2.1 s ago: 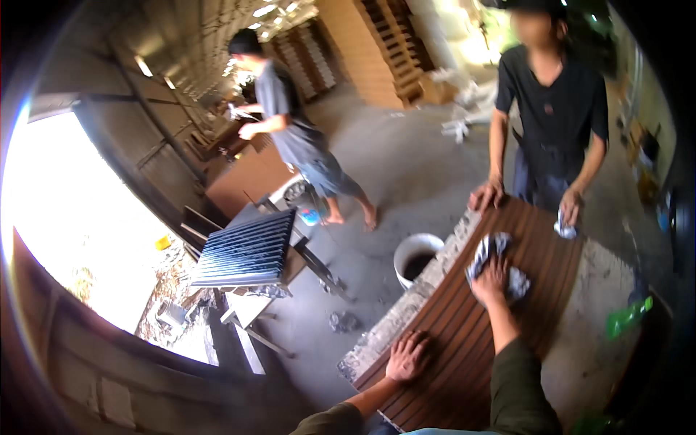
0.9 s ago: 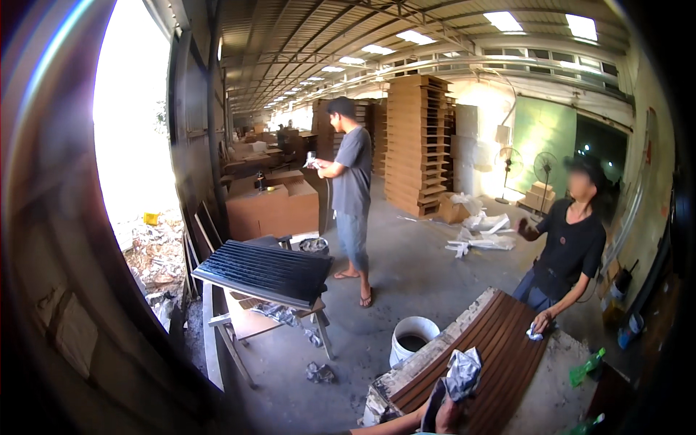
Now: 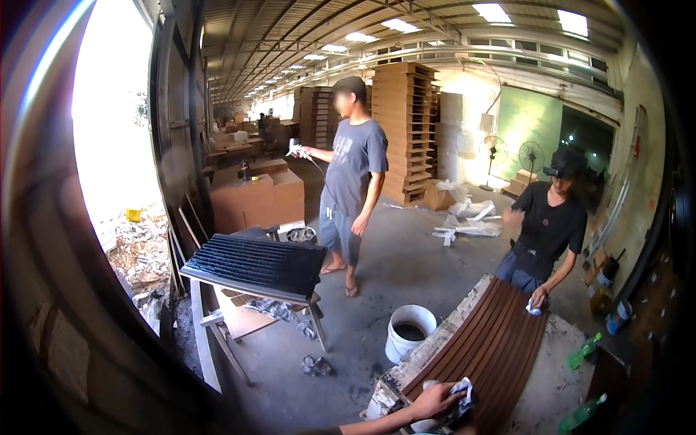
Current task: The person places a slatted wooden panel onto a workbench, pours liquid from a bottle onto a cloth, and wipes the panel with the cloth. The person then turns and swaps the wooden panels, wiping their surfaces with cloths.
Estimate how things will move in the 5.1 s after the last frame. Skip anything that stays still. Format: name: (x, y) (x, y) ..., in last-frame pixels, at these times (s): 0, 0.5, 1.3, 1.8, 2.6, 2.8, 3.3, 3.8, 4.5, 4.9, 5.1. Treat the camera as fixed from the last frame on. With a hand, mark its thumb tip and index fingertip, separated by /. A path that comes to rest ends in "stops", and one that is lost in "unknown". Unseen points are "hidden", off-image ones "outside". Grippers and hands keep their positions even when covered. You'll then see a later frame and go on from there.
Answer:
white-grey wiping cloth: (448, 400) (475, 394) (473, 409) (500, 351) (463, 343) (491, 338) (463, 383) (485, 377) (481, 360) (491, 405) (502, 412)
left hand: (462, 394)/(462, 388) (461, 390)/(458, 382) (427, 372)/(427, 359) (430, 378)/(427, 358) (422, 379)/(418, 360) (423, 377)/(419, 359) (422, 376)/(419, 357) (423, 373)/(422, 354) (428, 369)/(429, 353) (422, 375)/(421, 359) (407, 394)/(404, 378)
right hand: (457, 382)/(442, 380) (526, 375)/(531, 366) (453, 409)/(472, 395) (491, 338)/(506, 331) (447, 340)/(455, 326) (481, 334)/(491, 323) (450, 385)/(456, 366) (465, 379)/(475, 364) (461, 353)/(479, 338) (477, 407)/(495, 387) (487, 409)/(508, 390)

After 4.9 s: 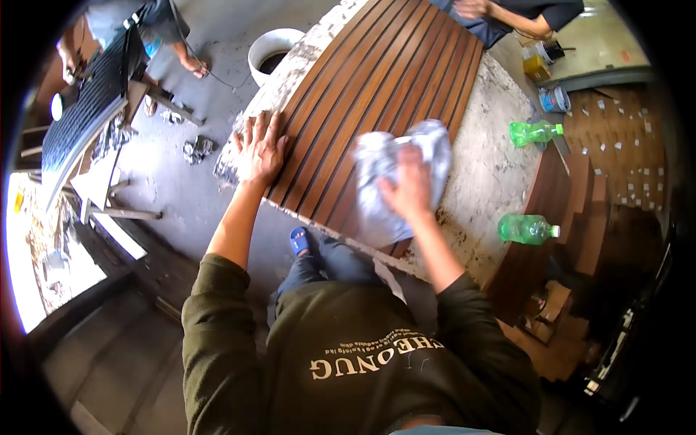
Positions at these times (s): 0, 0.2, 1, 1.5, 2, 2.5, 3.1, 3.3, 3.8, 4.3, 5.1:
white-grey wiping cloth: (400, 179) (419, 191) (436, 222) (468, 253) (460, 234) (437, 225) (444, 235) (440, 254) (485, 242) (456, 243) (490, 254)
green plastic bottle with white cap: (526, 229) (526, 229) (526, 229) (526, 229) (526, 229) (526, 229) (526, 228) (513, 224) (479, 245) (471, 237) (499, 195)
left hand: (282, 140)/(273, 116) (268, 177)/(255, 153) (246, 280)/(239, 274) (306, 271)/(302, 264) (349, 279)/(343, 278) (457, 268)/(449, 261) (515, 239)/(519, 213) (504, 237)/(508, 210) (468, 255)/(478, 214) (463, 243)/(482, 220) (492, 206)/(491, 177)
right hand: (378, 180)/(404, 149) (394, 183)/(424, 156) (454, 208)/(453, 205) (502, 233)/(491, 226) (472, 224)/(476, 212) (443, 233)/(449, 221) (455, 235)/(460, 225) (449, 258)/(456, 249) (492, 235)/(485, 222) (474, 233)/(463, 226) (492, 260)/(489, 248)

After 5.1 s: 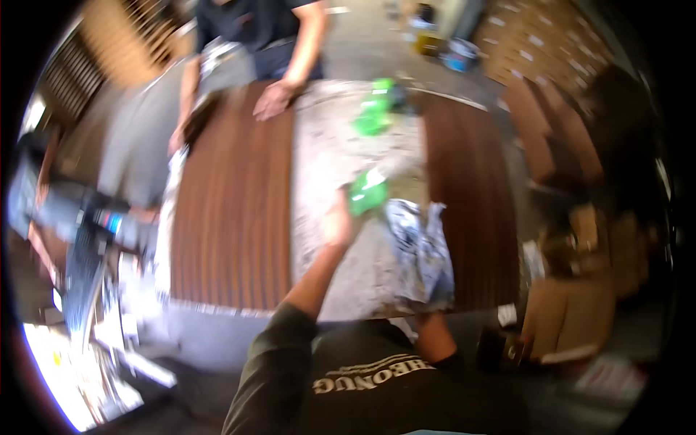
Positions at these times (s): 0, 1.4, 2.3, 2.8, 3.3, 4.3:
brown slatted wooden panel: (234, 190) (234, 190) (234, 190) (234, 190) (234, 190) (230, 235)
white-grey wiping cloth: (419, 252) (276, 256) (278, 241) (274, 254) (290, 118) (306, 320)
left hand: (369, 210)/(348, 186) (199, 260)/(183, 249) (198, 269)/(183, 256) (195, 277)/(181, 266) (197, 282)/(183, 272) (202, 335)/(190, 324)
right hand: (421, 257)/(417, 246) (260, 260)/(265, 234) (263, 242)/(273, 213) (259, 252)/(272, 222) (277, 111)/(299, 97) (306, 320)/(322, 320)

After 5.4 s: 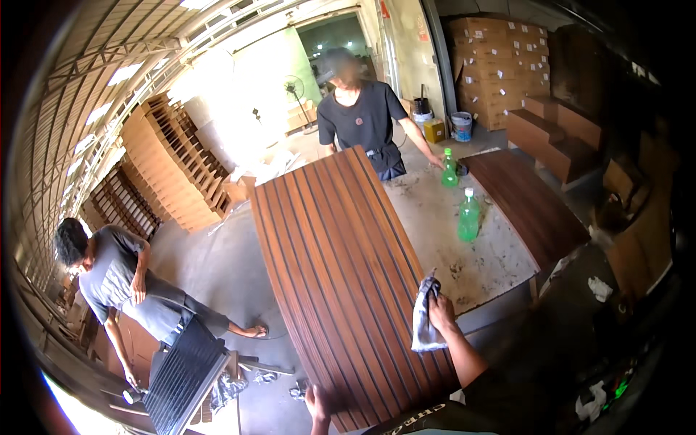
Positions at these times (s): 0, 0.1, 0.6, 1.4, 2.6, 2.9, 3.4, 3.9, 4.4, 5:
brown slatted wooden panel: (343, 283) (340, 274) (375, 265) (468, 233) (329, 202) (342, 281) (354, 280) (383, 278) (385, 268) (420, 142)
white-grey wiping cloth: (427, 315) (433, 324) (436, 123) (507, 128) (500, 173) (496, 191) (481, 212) (538, 214) (476, 265) (533, 168)
left hand: (313, 385)/(317, 387) (294, 360)/(306, 366) (318, 350)/(326, 350) (391, 319)/(383, 323) (308, 310)/(306, 300) (316, 319)/(341, 305) (316, 299)/(315, 290) (359, 278)/(335, 271) (346, 263)/(317, 263) (263, 205)/(243, 201)
right hand: (428, 298)/(429, 300) (432, 308)/(433, 305) (397, 101)/(409, 107) (493, 111)/(493, 108) unknown

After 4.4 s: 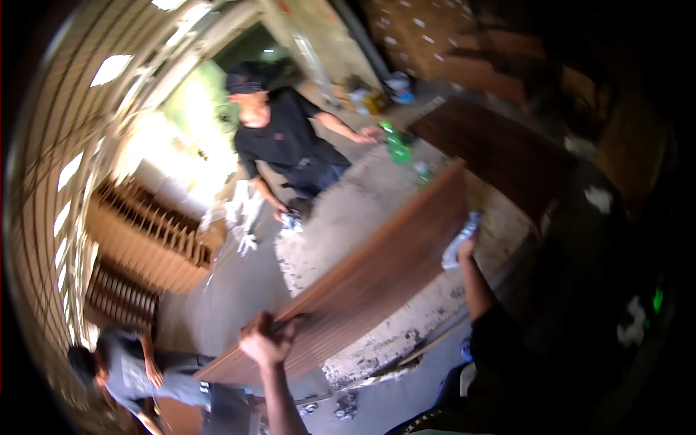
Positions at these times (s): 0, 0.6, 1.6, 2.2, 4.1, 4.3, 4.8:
brown slatted wooden panel: (359, 288) (323, 151) (476, 95) (566, 224) (502, 142) (497, 144) (492, 138)
white-grey wiping cloth: (461, 241) (487, 114) (585, 196) (589, 356) (584, 219) (572, 206) hidden
left hand: (302, 316)/(275, 325) (188, 303)/(175, 299) (394, 294)/(391, 283) (490, 277)/(492, 278) (497, 200)/(477, 193) (490, 200)/(469, 199) (485, 225)/(475, 228)
right hand: (468, 223)/(470, 213) (491, 98)/(485, 98) (598, 176)/(601, 163) (603, 326)/(604, 325) (582, 199)/(582, 200) (570, 195)/(578, 194) (564, 190)/(560, 187)

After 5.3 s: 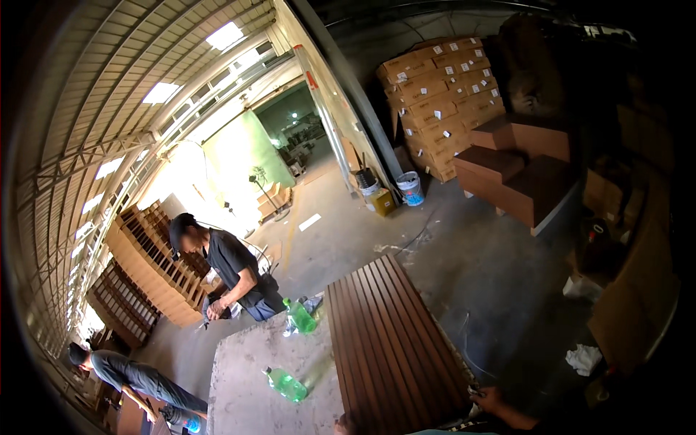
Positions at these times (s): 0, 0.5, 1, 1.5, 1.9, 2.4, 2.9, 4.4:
left hand: (352, 415)/(350, 412) (357, 419)/(354, 412) (355, 417)/(352, 412) (354, 416)/(350, 414) (354, 416)/(351, 413) (353, 414)/(350, 414) (355, 419)/(352, 420) (220, 430)/(218, 430)
right hand: (468, 399)/(475, 394) (471, 400)/(479, 391) (471, 399)/(476, 391) (471, 399)/(478, 391) (470, 399)/(478, 390) (470, 398)/(475, 391) (497, 372)/(487, 378) (262, 397)/(263, 388)

